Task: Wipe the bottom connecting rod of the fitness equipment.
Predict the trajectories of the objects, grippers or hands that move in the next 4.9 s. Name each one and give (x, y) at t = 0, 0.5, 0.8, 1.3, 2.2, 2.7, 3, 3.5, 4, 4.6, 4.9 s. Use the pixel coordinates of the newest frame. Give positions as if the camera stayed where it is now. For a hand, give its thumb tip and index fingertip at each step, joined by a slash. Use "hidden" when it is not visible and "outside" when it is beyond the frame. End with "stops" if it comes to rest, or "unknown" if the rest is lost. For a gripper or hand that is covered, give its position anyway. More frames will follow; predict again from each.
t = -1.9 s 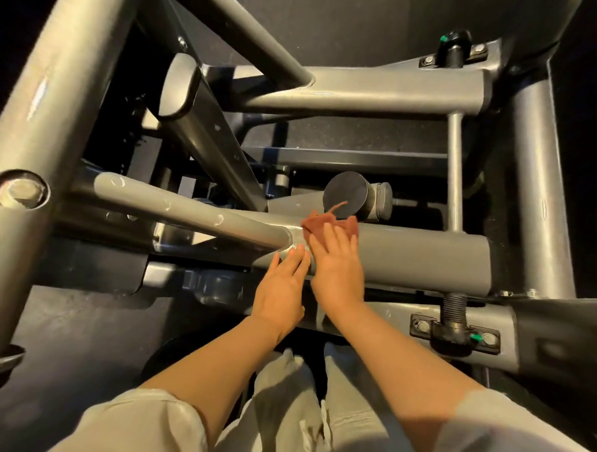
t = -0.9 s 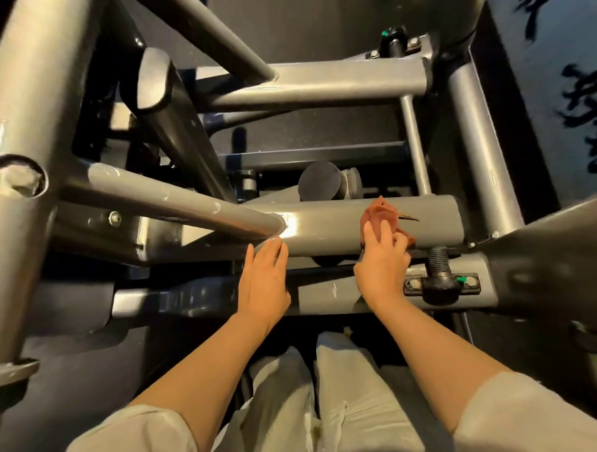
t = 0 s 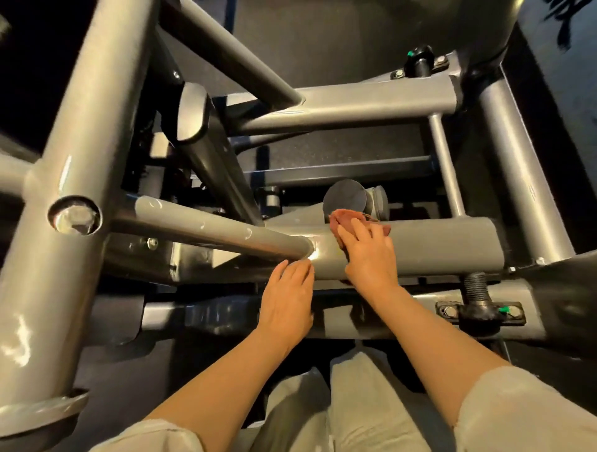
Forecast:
reddish-brown cleaning cloth: (354, 225) (242, 130) (240, 147) (228, 135) (259, 175) (245, 136) (246, 113) (238, 94) (229, 93) (237, 56) (215, 35)
left hand: (311, 307)/(314, 260) (227, 173)/(222, 112) (208, 170)/(205, 103) (201, 178)/(202, 119) (201, 174)/(202, 116) (229, 167)/(234, 136) (231, 130)/(232, 101) (224, 123)/(206, 72) (228, 115)/(192, 56) (230, 117)/(199, 56) (230, 115)/(196, 54)
right hand: (348, 259)/(341, 222) (250, 154)/(238, 125) (236, 155)/(232, 153) (228, 154)/(214, 138) (259, 183)/(256, 176) (245, 145)/(239, 132) (251, 144)/(237, 117) (243, 135)/(231, 116) (229, 124)/(229, 118) (259, 83)/(245, 80) (245, 75)/(220, 66)

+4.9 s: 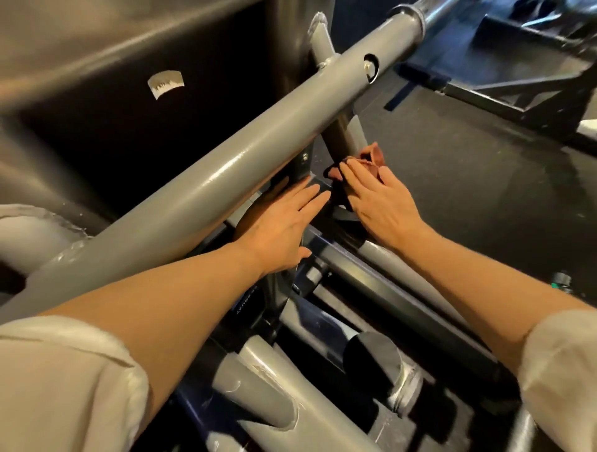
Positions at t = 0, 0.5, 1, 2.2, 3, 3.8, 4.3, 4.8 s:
reddish-brown cleaning cloth: (362, 162) (369, 174) (363, 158) (309, 262) (300, 285) (304, 274) (293, 295) (330, 303)
left hand: (318, 245)/(328, 180) (319, 245)/(329, 179) (319, 243)/(329, 179) (258, 317)/(284, 292) (247, 300)/(274, 285) (260, 303)/(275, 293) (256, 306)/(272, 305) (322, 306)/(329, 282)
right hand: (363, 208)/(347, 186) (378, 214)/(358, 195) (366, 201)/(345, 176) (285, 283)/(296, 253) (284, 302)/(289, 277) (285, 291)/(302, 268) (287, 310)/(296, 284) (320, 319)/(338, 289)

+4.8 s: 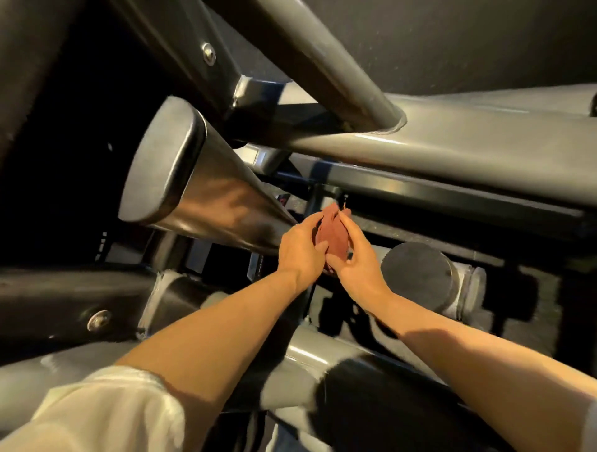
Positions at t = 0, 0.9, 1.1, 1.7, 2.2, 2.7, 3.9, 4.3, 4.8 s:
reddish-brown cleaning cloth: (332, 234) (365, 255) (359, 248) (332, 248) (318, 247) (323, 248) (350, 243) (389, 247) (418, 393)
left hand: (323, 241)/(323, 209) (353, 250)/(364, 241) (356, 260)/(362, 240) (352, 270)/(351, 246) (336, 261)/(332, 242) (336, 255)/(330, 241) (355, 254)/(365, 242) (375, 262)/(385, 239) (309, 386)/(321, 367)
right hand: (328, 257)/(337, 214) (395, 279)/(407, 254) (397, 277)/(407, 251) (397, 276)/(406, 247) (398, 276)/(406, 247) (397, 277)/(406, 247) (397, 278)/(405, 250) (383, 274)/(414, 216) (416, 421)/(447, 368)

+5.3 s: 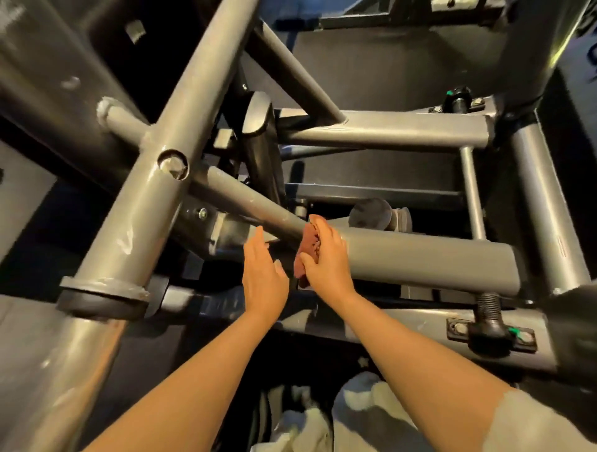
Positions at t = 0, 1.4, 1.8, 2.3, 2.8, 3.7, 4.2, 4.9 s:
reddish-brown cleaning cloth: (308, 247) (257, 194) (277, 209) (242, 265) (234, 208) (244, 213) (241, 217) (267, 242)
left hand: (278, 260)/(263, 227) (237, 236)/(212, 188) (234, 242)/(212, 190) (245, 264)/(234, 245) (241, 210)/(222, 206) (246, 223)/(236, 212) (248, 218)/(234, 209) (264, 250)/(258, 245)
right hand: (306, 253)/(308, 223) (254, 251)/(247, 197) (279, 260)/(268, 215) (253, 289)/(236, 251) (278, 242)/(252, 207) (280, 242)/(252, 207) (276, 241)/(257, 205) (276, 244)/(260, 208)

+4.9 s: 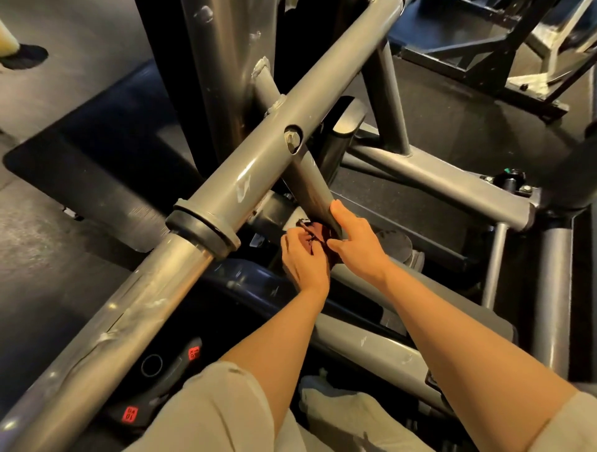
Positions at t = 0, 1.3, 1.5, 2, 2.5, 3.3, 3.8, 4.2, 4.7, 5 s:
reddish-brown cleaning cloth: (317, 236) (307, 222) (304, 254) (300, 222) (300, 222) (280, 217) (301, 219) (302, 247) (326, 275) (359, 293)
left hand: (311, 242)/(308, 235) (308, 221)/(307, 216) (301, 256)/(304, 255) (313, 246)/(317, 238) (298, 247)/(305, 238) (279, 237)/(279, 228) (294, 219)/(292, 208) (285, 258)/(293, 260) (319, 287)/(322, 272) (348, 302)/(356, 290)
right hand: (328, 242)/(326, 204) (330, 244)/(331, 198) (328, 263)/(335, 221) (330, 283)/(330, 244) (325, 278)/(330, 244) (323, 276)/(329, 244) (326, 278)/(329, 245) (345, 293)/(347, 253) (358, 313)/(364, 273) (353, 311)/(364, 270)

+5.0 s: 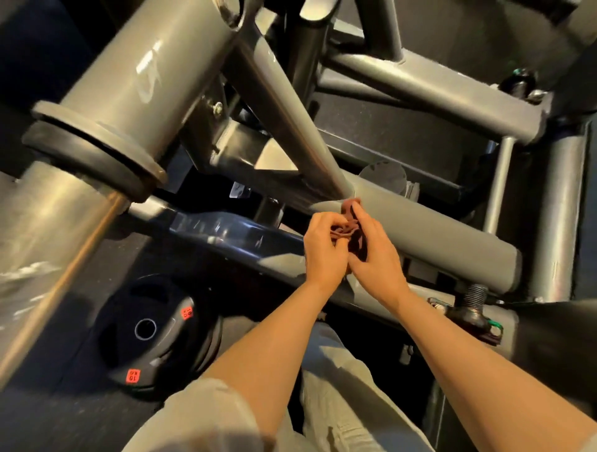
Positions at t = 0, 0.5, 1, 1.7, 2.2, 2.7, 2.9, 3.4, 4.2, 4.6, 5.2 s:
reddish-brown cleaning cloth: (349, 229) outside outside outside (111, 80) outside outside outside outside outside outside
left hand: (337, 241)/(345, 226) (251, 15)/outside (155, 122)/(46, 19) (169, 147)/outside (161, 141)/(28, 22) (165, 146)/(21, 22) (153, 111)/outside unknown
right hand: (343, 250)/(353, 202) (315, 31)/outside (140, 35)/outside (186, 105)/outside (183, 185)/(123, 120) (127, 100)/(28, 14) (200, 40)/outside unknown

